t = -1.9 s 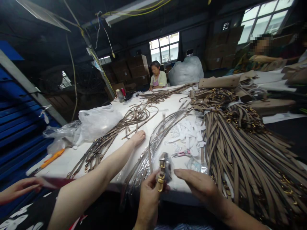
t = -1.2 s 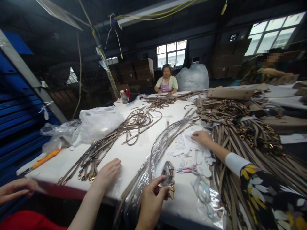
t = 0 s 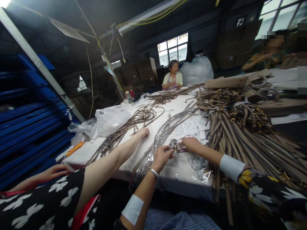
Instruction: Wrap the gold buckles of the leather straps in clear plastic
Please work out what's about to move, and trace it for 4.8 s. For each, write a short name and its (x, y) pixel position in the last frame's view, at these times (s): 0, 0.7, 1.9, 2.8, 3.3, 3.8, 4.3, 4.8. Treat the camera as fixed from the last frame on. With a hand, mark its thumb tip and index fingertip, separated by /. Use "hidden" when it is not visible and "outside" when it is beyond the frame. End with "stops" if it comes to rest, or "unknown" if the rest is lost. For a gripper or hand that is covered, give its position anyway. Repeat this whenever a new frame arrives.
brown leather strap with gold buckle in clear plastic: (174, 146) (166, 143) (173, 151) (169, 158) stops
white paper strip: (179, 144) (174, 145) (179, 161) (174, 171) (173, 168) (170, 172) (169, 171) (171, 169)
left hand: (176, 150)/(175, 149) (166, 144)/(166, 145) (172, 156)/(171, 152) (170, 162)/(168, 156) (169, 164)/(170, 159) stops
right hand: (182, 147)/(178, 144) (178, 148)/(177, 151) (172, 155)/(170, 155) (175, 172)/(171, 163) (177, 167)/(168, 165) (172, 180)/(166, 182) (172, 181)/(167, 184) (183, 178)/(172, 172)

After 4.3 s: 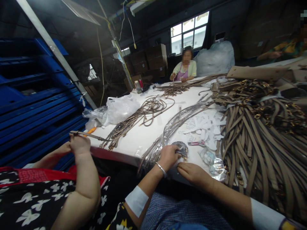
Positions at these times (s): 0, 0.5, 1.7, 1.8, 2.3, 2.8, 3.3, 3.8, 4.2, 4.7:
white paper strip: (179, 162) (181, 160) (184, 152) (185, 151) (182, 152) (181, 149) (181, 149) (181, 149) (182, 152) (179, 145)
left hand: (180, 155)/(180, 150) (180, 155)/(180, 150) (180, 154)/(179, 150) (180, 154)/(179, 150) (181, 154)/(180, 152) (180, 151)/(180, 152) (178, 148)/(179, 145) (179, 150)/(181, 148) (178, 151)/(180, 149) (180, 153)/(182, 152)
right hand: (181, 171)/(176, 173) (193, 170)/(182, 163) (190, 153)/(185, 150) (189, 153)/(185, 150) (181, 147)/(183, 152) (182, 146)/(182, 151) (181, 147)/(183, 154) (180, 148)/(182, 148) (183, 147)/(180, 145) (176, 138)/(177, 140)

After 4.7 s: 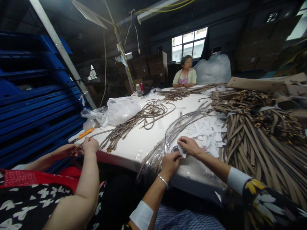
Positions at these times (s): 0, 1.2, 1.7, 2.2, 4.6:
brown leather strap with gold buckle in clear plastic: (178, 151) (277, 129) hidden hidden hidden
white paper strip: (182, 151) (284, 124) hidden hidden hidden
brown leather strap with gold buckle in clear plastic: hidden hidden hidden (168, 140) outside
left hand: (183, 159)/(185, 158) (204, 150)/(200, 147) (181, 150)/(178, 144) (170, 144)/(168, 147) outside
right hand: (179, 143)/(179, 145) (306, 127)/(282, 131) (244, 139)/(237, 138) (194, 161)/(188, 158) outside

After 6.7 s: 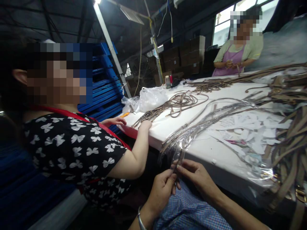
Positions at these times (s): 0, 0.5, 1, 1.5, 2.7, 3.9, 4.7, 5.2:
brown leather strap with gold buckle in clear plastic: (178, 160) (178, 163) (183, 198) (180, 200) (160, 179) (166, 190) (163, 183) (165, 185)
left hand: (177, 173)/(181, 184) (175, 172)/(178, 185) (166, 191)/(174, 184) (162, 194)/(169, 186) (148, 176)/(152, 182) (155, 184)/(155, 173) (152, 187)/(158, 201) (169, 193)/(169, 181)
right hand: (177, 167)/(171, 163) (189, 162)/(181, 157) (187, 195)/(185, 211) (188, 198)/(184, 213) (173, 184)/(178, 190) (166, 187)/(172, 198) (172, 187)/(172, 187) (168, 181)/(166, 192)

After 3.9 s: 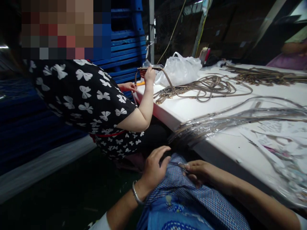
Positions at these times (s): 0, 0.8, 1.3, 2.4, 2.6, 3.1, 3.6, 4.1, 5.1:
brown leather strap with gold buckle in clear plastic: (181, 167) (180, 160) (182, 163) (189, 168) (189, 166) (203, 144) (196, 155) (206, 155) (225, 158)
left hand: (170, 158)/(172, 149) (172, 161)/(175, 174) (181, 170)/(182, 160) (179, 172)/(184, 159) (181, 163)/(184, 157) (195, 164)/(198, 171) (195, 162)/(197, 173) (195, 155)/(196, 152) (214, 164)/(219, 161)
right hand: (183, 165)/(185, 176) (187, 167)/(186, 166) (191, 162)/(186, 170) (191, 168)/(193, 179) (196, 167)/(189, 176) (204, 151)/(199, 143) (197, 172)/(190, 164) (203, 159)/(197, 149) (220, 169)/(214, 148)

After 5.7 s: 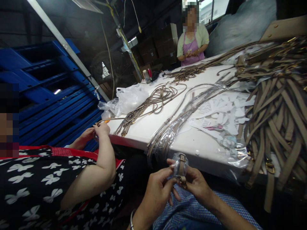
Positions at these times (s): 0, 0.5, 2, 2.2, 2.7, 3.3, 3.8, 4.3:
brown leather strap with gold buckle in clear plastic: (180, 168) (182, 154) (170, 138) (172, 136) (176, 133) (187, 133) (190, 135) (187, 138)
white paper strip: hidden hidden (194, 124) (192, 125) (187, 137) (196, 152) (197, 155) (202, 159)
left hand: (179, 176)/(185, 177) (182, 163)/(186, 158) (172, 143)/(174, 140) (174, 141)/(175, 138) (177, 135)/(180, 137) (189, 140)/(192, 141) (191, 141)/(184, 130) (187, 144)/(191, 143)
right hand: (178, 181)/(171, 162) (183, 162)/(175, 151) (197, 128)/(195, 123) (197, 126)/(196, 124) (192, 140)/(194, 143) (191, 137)/(186, 135) (192, 139)/(189, 136) (193, 148)/(193, 145)

